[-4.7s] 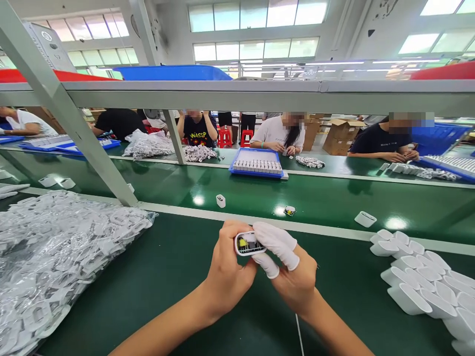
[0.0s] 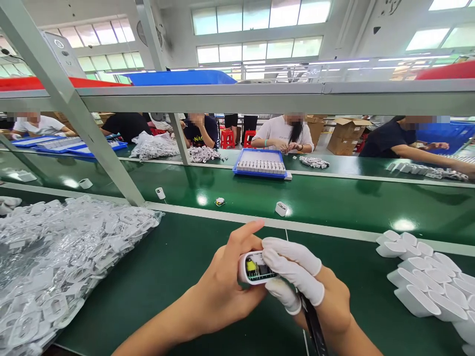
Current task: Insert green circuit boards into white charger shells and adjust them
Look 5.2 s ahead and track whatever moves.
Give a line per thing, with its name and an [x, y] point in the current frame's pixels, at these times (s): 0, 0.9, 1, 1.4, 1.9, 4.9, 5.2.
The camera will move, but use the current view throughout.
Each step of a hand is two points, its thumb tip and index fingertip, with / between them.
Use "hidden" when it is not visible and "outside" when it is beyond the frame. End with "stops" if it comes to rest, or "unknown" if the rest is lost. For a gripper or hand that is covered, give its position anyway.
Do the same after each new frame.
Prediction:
white charger shell: [257, 267] [262, 276] [261, 277] [255, 268] [266, 261] [224, 204] [224, 204]
green circuit board: [258, 268] [258, 275] [259, 276] [256, 267] [268, 260] hidden hidden
black tweezers: [312, 318] [308, 332] [312, 326] [333, 309] [317, 265] [279, 274] [279, 274]
green circuit board: [220, 202] [220, 202] [220, 202] [220, 202] [220, 202] [247, 281] [256, 316]
left hand: [267, 272]/[266, 219] [267, 279]/[265, 222] [269, 278]/[262, 220] [265, 267]/[245, 216] [274, 267]/[266, 214] [251, 290]/[256, 259] [266, 319]/[267, 270]
right hand: [270, 275]/[261, 254] [272, 283]/[253, 264] [271, 288]/[259, 261] [287, 263]/[290, 243] [283, 245]/[272, 244] unknown

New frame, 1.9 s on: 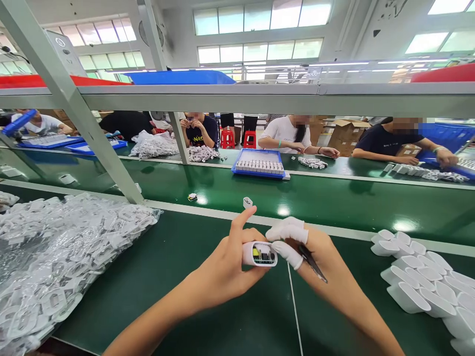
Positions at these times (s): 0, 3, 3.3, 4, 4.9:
white charger shell: [260, 254] [220, 199] stops
black tweezers: [309, 259] [275, 271] stops
green circuit board: [192, 197] [242, 277] [251, 310] [251, 310] [257, 293]
left hand: [269, 262]/[261, 210] [247, 287]/[253, 256] [262, 315]/[263, 268] outside/[277, 341] [233, 318]/[228, 286]

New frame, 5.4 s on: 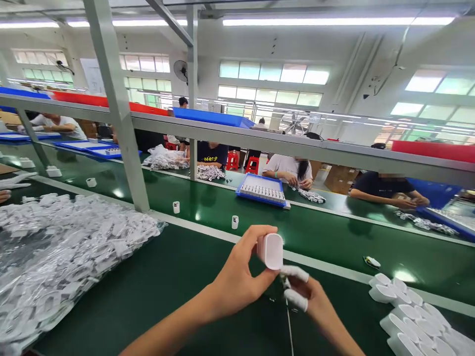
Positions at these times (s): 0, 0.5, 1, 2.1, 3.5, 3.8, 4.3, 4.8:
white charger shell: [270, 250] [270, 284] [284, 274] [265, 263] [270, 260] [270, 254] [270, 254] [268, 264]
green circuit board: [286, 283] [309, 281] [320, 261] [301, 267] [292, 262] [276, 254] [276, 253] [278, 263]
left hand: [275, 266]/[280, 232] [295, 306]/[276, 275] [298, 298]/[291, 257] [267, 269]/[277, 244] [265, 264]/[276, 240] [267, 257]/[272, 235] [272, 255]/[275, 237] [276, 274]/[278, 241]
right hand: [280, 286]/[271, 273] [322, 311]/[321, 273] [329, 287]/[327, 256] [277, 290]/[293, 266] [269, 283]/[282, 259] [267, 272]/[275, 229] [283, 255]/[271, 237] [279, 280]/[279, 280]

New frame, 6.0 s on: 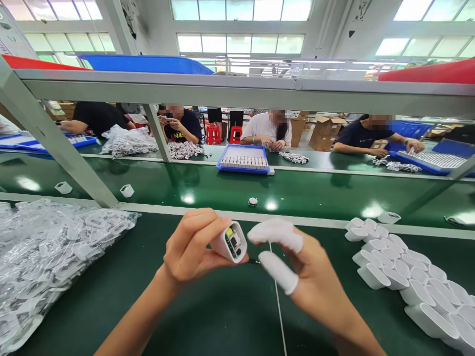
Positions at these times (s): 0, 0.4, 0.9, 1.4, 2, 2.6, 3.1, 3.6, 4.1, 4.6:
white charger shell: [230, 242] [233, 247] [231, 251] [231, 250] [229, 252] [226, 251] [224, 239] [228, 229] [238, 228] [237, 233]
green circuit board: [234, 242] [233, 248] [241, 250] [243, 251] [240, 252] [242, 246] [242, 236] hidden hidden hidden
left hand: [245, 245]/[234, 222] [244, 241]/[232, 236] [249, 283]/[241, 226] [250, 284]/[242, 226] [248, 292]/[240, 225] [251, 291]/[249, 223] [249, 273]/[245, 212] [233, 233]/[241, 215] [259, 239]/[252, 210] [258, 236]/[250, 210]
right hand: [259, 256]/[243, 242] [257, 247]/[249, 248] [246, 260]/[248, 271] [247, 260]/[252, 274] [242, 262]/[249, 262] [251, 252]/[247, 254] [250, 247]/[238, 233] [230, 248]/[237, 224] [251, 220]/[254, 212] [249, 221]/[251, 216]

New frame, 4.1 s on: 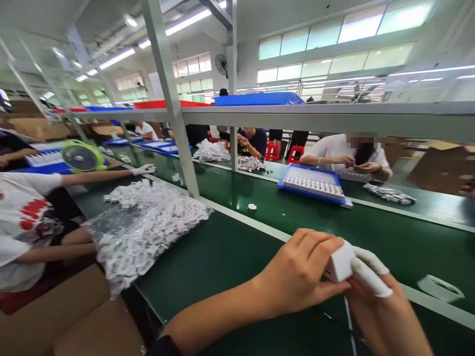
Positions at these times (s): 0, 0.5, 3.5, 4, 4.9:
white charger shell: [338, 261] [333, 265] [235, 201] stops
white charger shell: hidden hidden [268, 336] [243, 313] [267, 305]
green circuit board: [252, 207] [252, 207] [300, 352] [299, 345] [327, 319]
left hand: [356, 285]/[348, 245] [355, 280]/[344, 245] outside/[277, 344] [257, 327]/[255, 299] [280, 333]/[281, 289]
right hand: [348, 257]/[344, 249] [342, 257]/[338, 251] outside/[278, 346] [297, 330]/[285, 317] [338, 326]/[315, 295]

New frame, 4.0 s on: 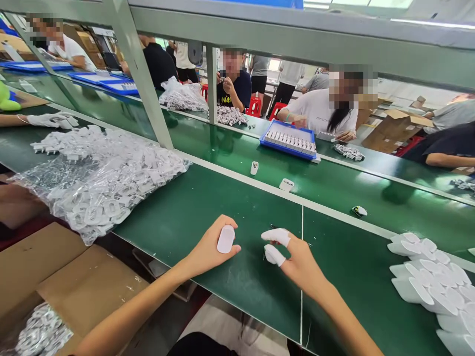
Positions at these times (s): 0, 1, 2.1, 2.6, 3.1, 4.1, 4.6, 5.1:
white charger shell: [226, 239] [248, 230] hidden hidden [316, 197] [317, 204] [318, 196] [322, 198]
green circuit board: [267, 253] [298, 237] hidden hidden [428, 194] [318, 218] [328, 196] [327, 194]
left hand: [238, 246]/[235, 229] [258, 245]/[260, 218] unknown
right hand: [268, 244]/[259, 238] [301, 235]/[285, 221] unknown

